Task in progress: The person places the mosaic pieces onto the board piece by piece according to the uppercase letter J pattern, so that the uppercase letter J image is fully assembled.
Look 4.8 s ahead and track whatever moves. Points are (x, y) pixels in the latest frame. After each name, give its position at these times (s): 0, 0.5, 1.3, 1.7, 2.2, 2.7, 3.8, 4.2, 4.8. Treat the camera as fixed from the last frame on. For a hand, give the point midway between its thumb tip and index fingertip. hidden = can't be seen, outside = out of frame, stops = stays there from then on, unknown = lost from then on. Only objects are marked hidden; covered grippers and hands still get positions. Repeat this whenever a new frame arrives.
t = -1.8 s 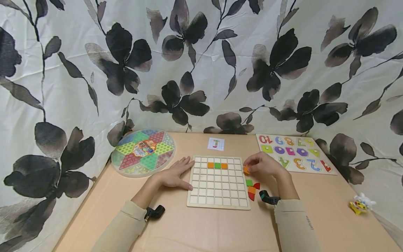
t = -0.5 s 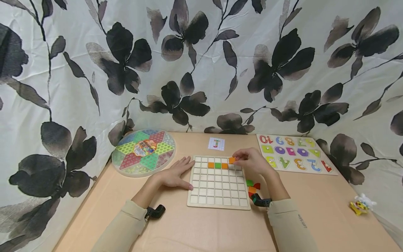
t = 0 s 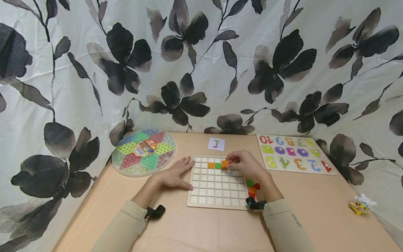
orange square mosaic tile: (225, 164) (221, 168) (219, 170) stops
right hand: (225, 165) (221, 169) (218, 173) (218, 173) (217, 174) (218, 167) (243, 158) (247, 167) (249, 177)

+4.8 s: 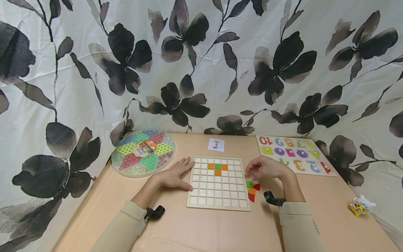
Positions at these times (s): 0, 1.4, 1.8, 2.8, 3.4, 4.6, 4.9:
green square mosaic tile: (249, 184) (249, 184) (249, 182) (249, 180) (249, 179) (241, 168) (238, 166)
right hand: (249, 178) (248, 184) (247, 183) (247, 181) (247, 179) (242, 167) (239, 167)

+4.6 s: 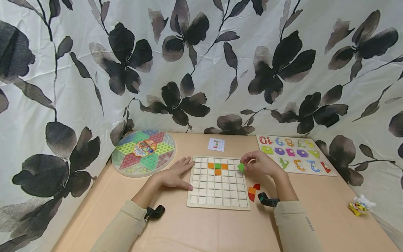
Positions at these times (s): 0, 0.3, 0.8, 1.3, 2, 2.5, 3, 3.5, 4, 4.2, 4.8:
green square mosaic tile: (241, 167) (238, 166) (232, 166) (227, 168) (222, 174) (219, 178) stops
right hand: (242, 167) (239, 166) (233, 167) (228, 170) (222, 177) (219, 180) (218, 181) (218, 181) (218, 179) (219, 174) (223, 169)

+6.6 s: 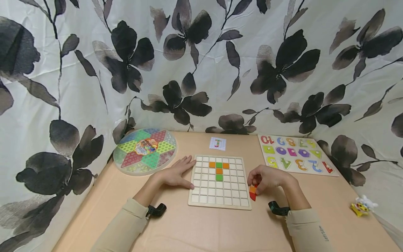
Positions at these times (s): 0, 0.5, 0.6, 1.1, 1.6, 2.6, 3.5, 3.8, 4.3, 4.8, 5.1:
orange square mosaic tile: (253, 189) (253, 189) (253, 189) (252, 187) (251, 184) (250, 188) (250, 187) (251, 187) (251, 186) (250, 184) (243, 176)
right hand: (252, 191) (252, 192) (252, 191) (251, 189) (250, 185) (249, 188) (249, 188) (249, 188) (249, 186) (246, 182) (241, 175)

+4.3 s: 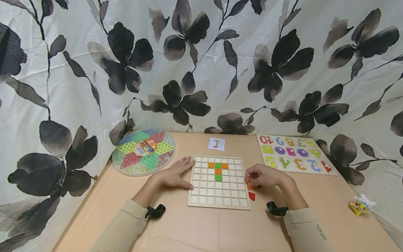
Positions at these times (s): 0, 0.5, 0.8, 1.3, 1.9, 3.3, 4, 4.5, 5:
orange square mosaic tile: (250, 185) (249, 183) (242, 175) (232, 168) (225, 171) (220, 184) stops
right hand: (248, 186) (245, 181) (240, 174) (232, 169) (225, 173) (219, 187) stops

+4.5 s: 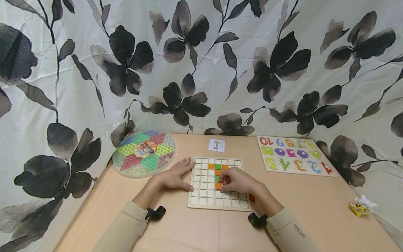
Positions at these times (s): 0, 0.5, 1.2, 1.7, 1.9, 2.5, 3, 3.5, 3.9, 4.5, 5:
right hand: (219, 189) (219, 187) (230, 174) (242, 172) (246, 173) (255, 183) (255, 187) (254, 187) (255, 187) (256, 186) (253, 181)

